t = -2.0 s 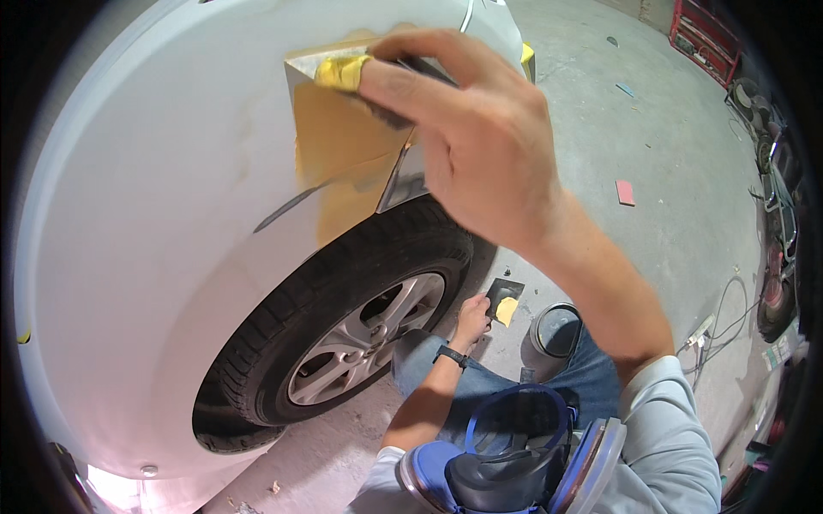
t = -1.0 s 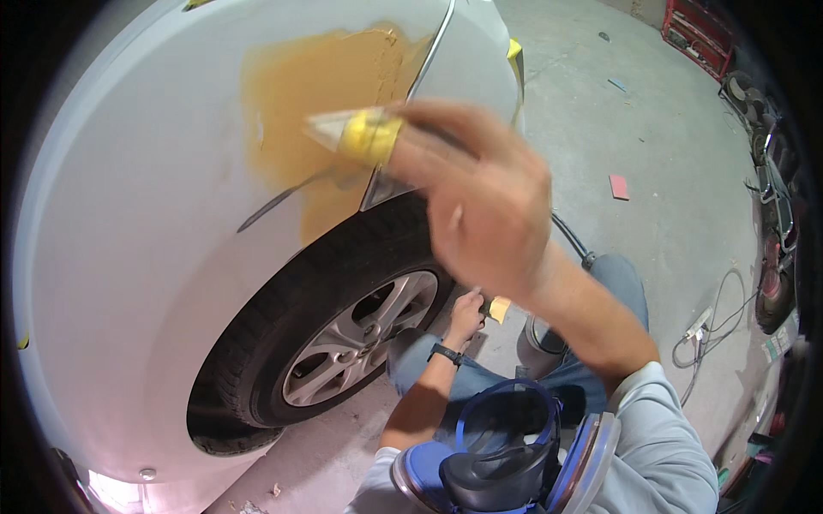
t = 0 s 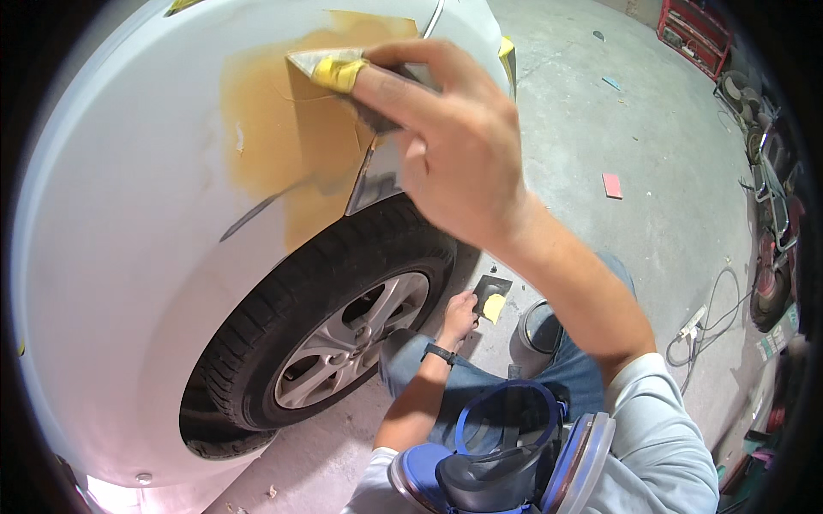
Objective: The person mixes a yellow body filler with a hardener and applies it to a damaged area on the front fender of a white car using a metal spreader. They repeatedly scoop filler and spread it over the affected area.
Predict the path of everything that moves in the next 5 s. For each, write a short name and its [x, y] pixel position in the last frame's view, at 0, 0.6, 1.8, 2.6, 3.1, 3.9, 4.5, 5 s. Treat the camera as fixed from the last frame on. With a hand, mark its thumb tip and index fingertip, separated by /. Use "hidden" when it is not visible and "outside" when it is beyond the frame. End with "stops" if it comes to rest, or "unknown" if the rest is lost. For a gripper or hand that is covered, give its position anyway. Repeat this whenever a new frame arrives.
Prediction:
wide metal spreader: [363, 80] [409, 17] [404, 28] [398, 16] [332, 153] [326, 230] [326, 226] [324, 204]
right hand: [414, 108]/[348, 77] [451, 46]/[414, 12] [432, 44]/[396, 16] [426, 25]/[396, 2] [342, 191]/[310, 176] [308, 277]/[301, 261] [317, 275]/[303, 260] [327, 264]/[312, 239]

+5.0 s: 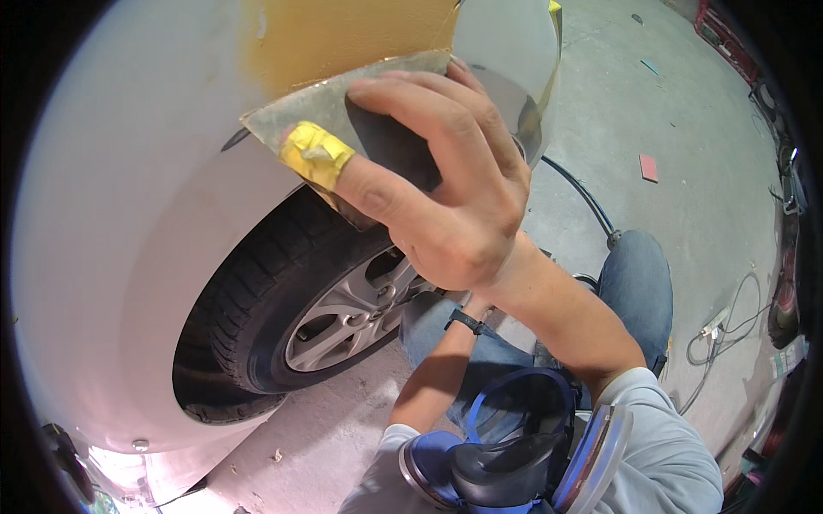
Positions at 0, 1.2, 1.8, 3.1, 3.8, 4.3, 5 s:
wide metal spreader: [358, 126] [354, 177] [490, 264] [587, 52] [357, 32] [345, 62] [339, 69]
dark putty knife with yellow filler: hidden [529, 265] hidden [560, 239] [566, 243] stops
left hand: [508, 255]/[515, 248] [507, 269]/[507, 262] [495, 257]/[510, 244] [535, 248]/[545, 232] [544, 249]/[556, 238] stops
right hand: [355, 200]/[340, 165] [337, 245]/[332, 223] [498, 299]/[470, 282] [617, 124]/[593, 111] [428, 40]/[393, 63] [409, 81]/[388, 94] [394, 79]/[381, 92]

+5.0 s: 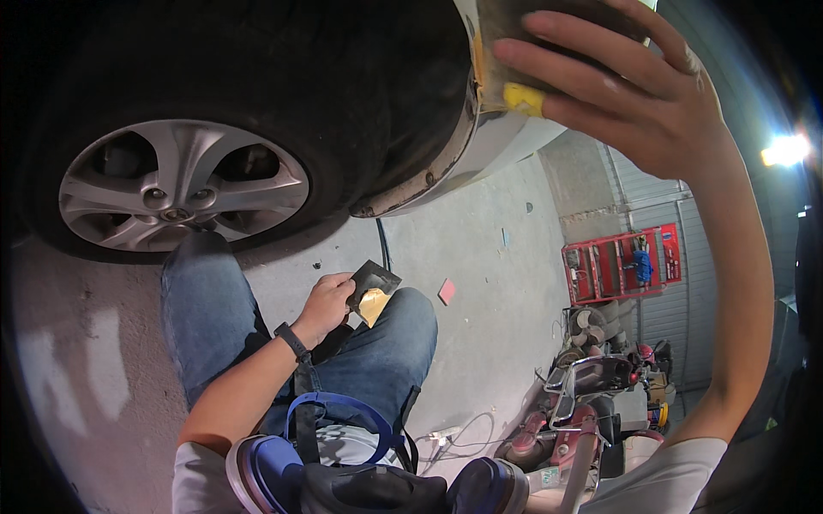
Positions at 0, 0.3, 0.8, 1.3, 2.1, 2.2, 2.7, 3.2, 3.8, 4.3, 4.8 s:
wide metal spreader: [550, 54] [585, 55] [630, 129] [432, 266] [414, 308] [421, 307] [400, 312] [548, 88] [581, 54] [523, 52] [492, 43]
dark putty knife with yellow filler: [372, 292] [372, 291] [368, 290] [399, 284] [391, 263] [387, 276] [386, 266] [306, 280] [312, 293] [315, 292] [319, 290]
left hand: [354, 283]/[367, 286] [352, 283]/[364, 285] [350, 278]/[361, 277] [384, 266]/[390, 254] [373, 268]/[371, 253] [369, 272]/[367, 254] [370, 263]/[374, 242] [296, 261]/[302, 266] [308, 269]/[310, 277] [319, 271]/[323, 275] [314, 273]/[317, 276]
right hand: [548, 90]/[536, 83] [565, 83]/[557, 78] [596, 175]/[599, 153] [441, 266]/[443, 252] [408, 336]/[410, 323] [414, 337]/[417, 322] [406, 348]/[404, 330] [540, 151]/[565, 109] [572, 97]/[596, 59] [495, 73]/[529, 39] [432, 62]/[478, 45]

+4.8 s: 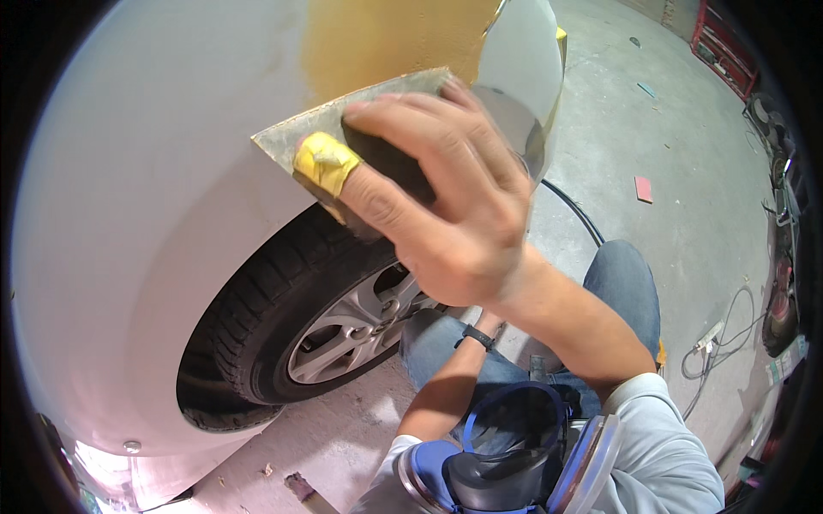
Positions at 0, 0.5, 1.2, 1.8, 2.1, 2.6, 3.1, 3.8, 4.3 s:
wide metal spreader: [360, 144] outside [370, 206] outside [435, 11] [383, 195] [507, 316] outside outside
dark putty knife with yellow filler: [530, 284] [532, 282] [532, 280] [531, 283] [533, 284] [530, 284] [509, 248] [517, 279] [519, 276]
left hand: [514, 278]/[521, 276] [520, 277]/[527, 278] [514, 283]/[513, 273] [517, 278]/[523, 281] [519, 278]/[525, 281] [512, 281]/[513, 275] [486, 273]/[510, 253] [500, 282]/[507, 269] [501, 278]/[508, 265]
right hand: [363, 209]/[353, 178] [500, 10]/outside [367, 255]/[349, 232] outside [490, 43]/[438, 1] [363, 243]/[371, 225] [527, 351]/[506, 334] [556, 24]/outside outside

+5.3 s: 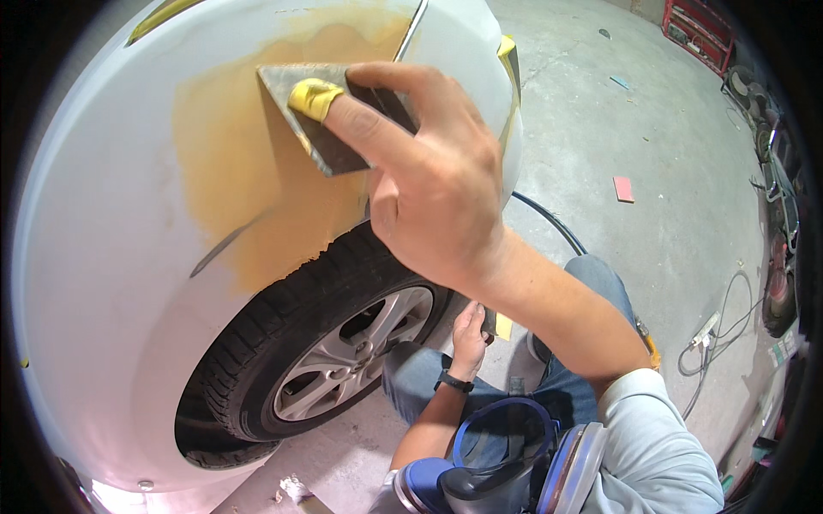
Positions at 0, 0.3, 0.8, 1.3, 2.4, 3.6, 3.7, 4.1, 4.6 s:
wide metal spreader: [337, 113] [319, 201] [317, 270] [444, 338] [428, 90] [482, 326] [496, 304] [487, 86] [391, 20]
dark putty knife with yellow filler: [496, 324] [506, 282] [503, 298] [475, 281] [451, 344] [443, 313] [433, 327] [464, 324] [481, 319]
left hand: [479, 305]/[485, 293] [485, 304]/[486, 291] [484, 310]/[482, 296] [455, 320]/[476, 301] [428, 352]/[439, 337] [425, 354]/[434, 317] [420, 351]/[427, 317] [447, 340]/[451, 323] [464, 331]/[476, 315]
right hand: [371, 143]/[326, 114] [333, 235]/[310, 215] [315, 311]/[314, 301] [465, 375]/[439, 359] [464, 117]/[438, 85] [504, 366]/[487, 356] [514, 336]/[498, 324] [511, 107]/[497, 65] [439, 53]/[394, 6]

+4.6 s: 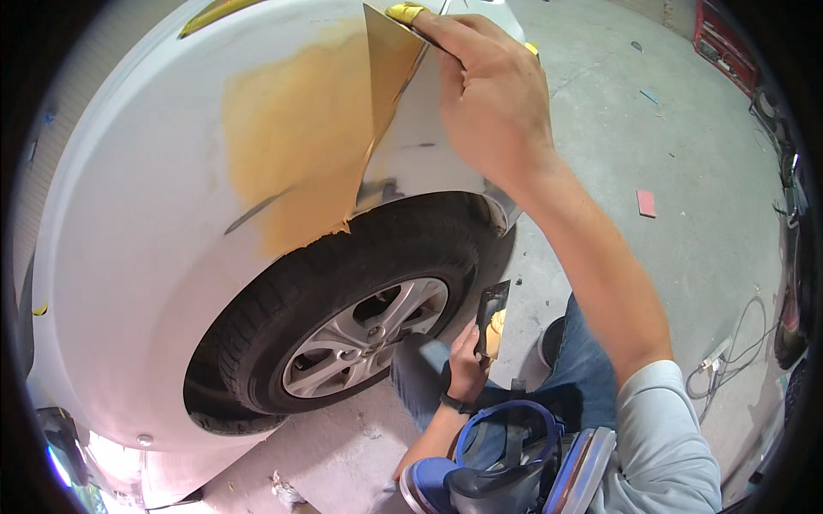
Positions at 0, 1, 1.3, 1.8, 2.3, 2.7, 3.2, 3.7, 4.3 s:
wide metal spreader: [411, 30] [333, 236] [333, 255] [442, 359] [523, 295] [474, 78] [455, 31] [414, 93] [352, 286]
dark putty knife with yellow filler: [492, 317] [499, 303] [498, 307] [447, 295] [448, 324] [454, 332] [467, 337] [486, 330] [510, 313]
left hand: [475, 327]/[488, 313] [473, 340]/[481, 330] [470, 337]/[481, 325] [425, 336]/[446, 312] [429, 338]/[440, 310] [435, 341]/[446, 321] [446, 339]/[454, 319] [478, 346]/[478, 320] [488, 322]/[498, 307]
right hand: [454, 60]/[414, 17] [332, 283]/[319, 267] [338, 293]/[327, 277] [468, 385]/[445, 372] [530, 327]/[513, 315] [499, 108]/[479, 84] [481, 47]/[458, 26] [474, 122]/[436, 100] [405, 287]/[376, 294]

